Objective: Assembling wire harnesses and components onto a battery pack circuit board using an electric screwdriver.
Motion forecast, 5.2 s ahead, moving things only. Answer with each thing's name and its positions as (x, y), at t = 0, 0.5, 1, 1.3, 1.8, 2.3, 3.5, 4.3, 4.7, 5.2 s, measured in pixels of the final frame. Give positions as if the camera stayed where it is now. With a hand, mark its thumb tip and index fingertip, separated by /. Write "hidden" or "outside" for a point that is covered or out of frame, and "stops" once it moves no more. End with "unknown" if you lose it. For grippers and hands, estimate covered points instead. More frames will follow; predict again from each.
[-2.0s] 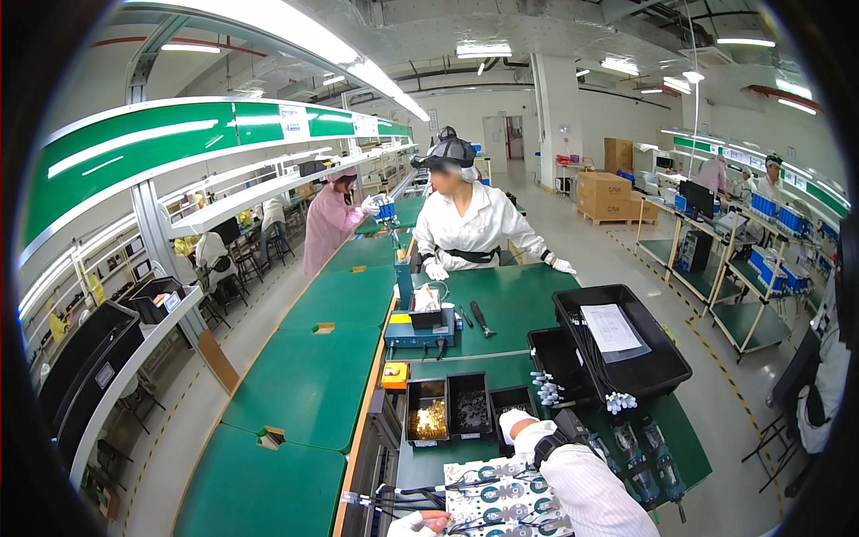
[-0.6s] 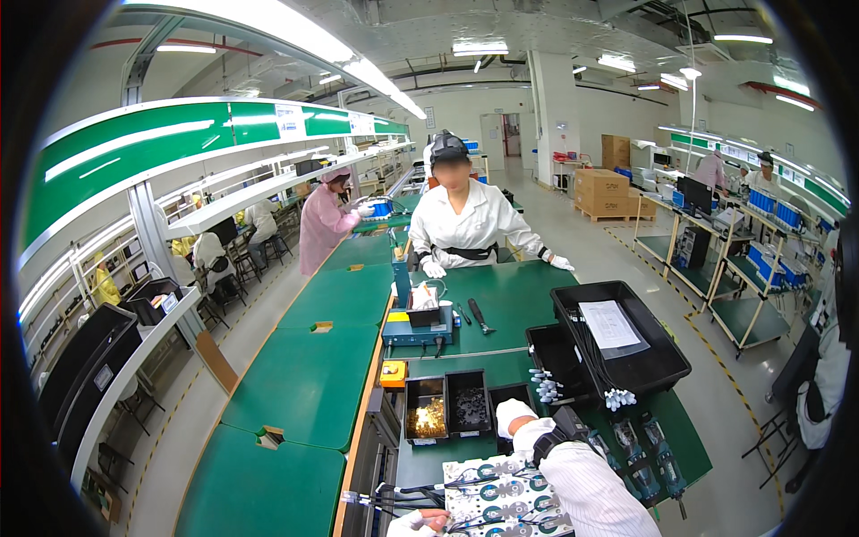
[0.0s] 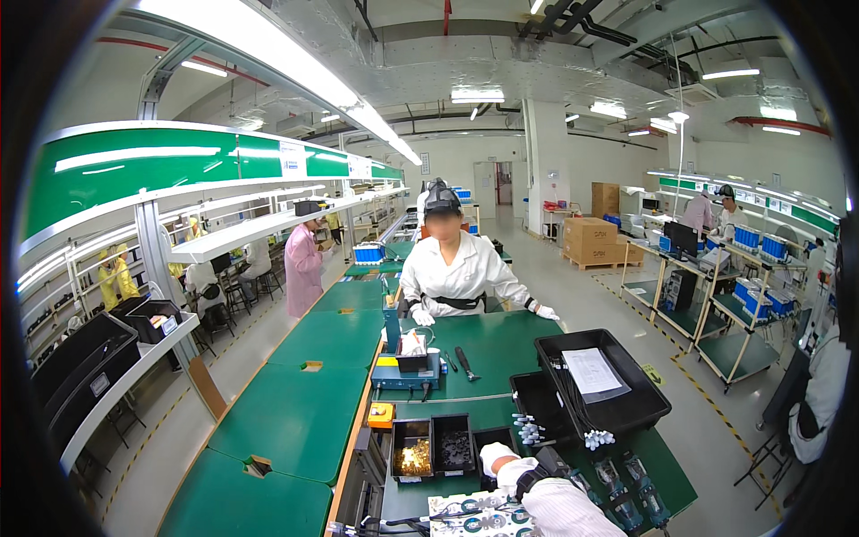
left hand: outside outside (430, 532)/(434, 527) (446, 530)/(447, 522) outside outside (420, 523)/(418, 517) (431, 521)/(430, 512) (428, 519)/(427, 516) (429, 519)/(426, 518)
right hand: (485, 461)/(485, 459) (485, 462)/(485, 460) (488, 431)/(485, 430) (479, 503)/(472, 501) outside outside/(504, 529) (474, 525)/(473, 519) (443, 524)/(452, 511) stops

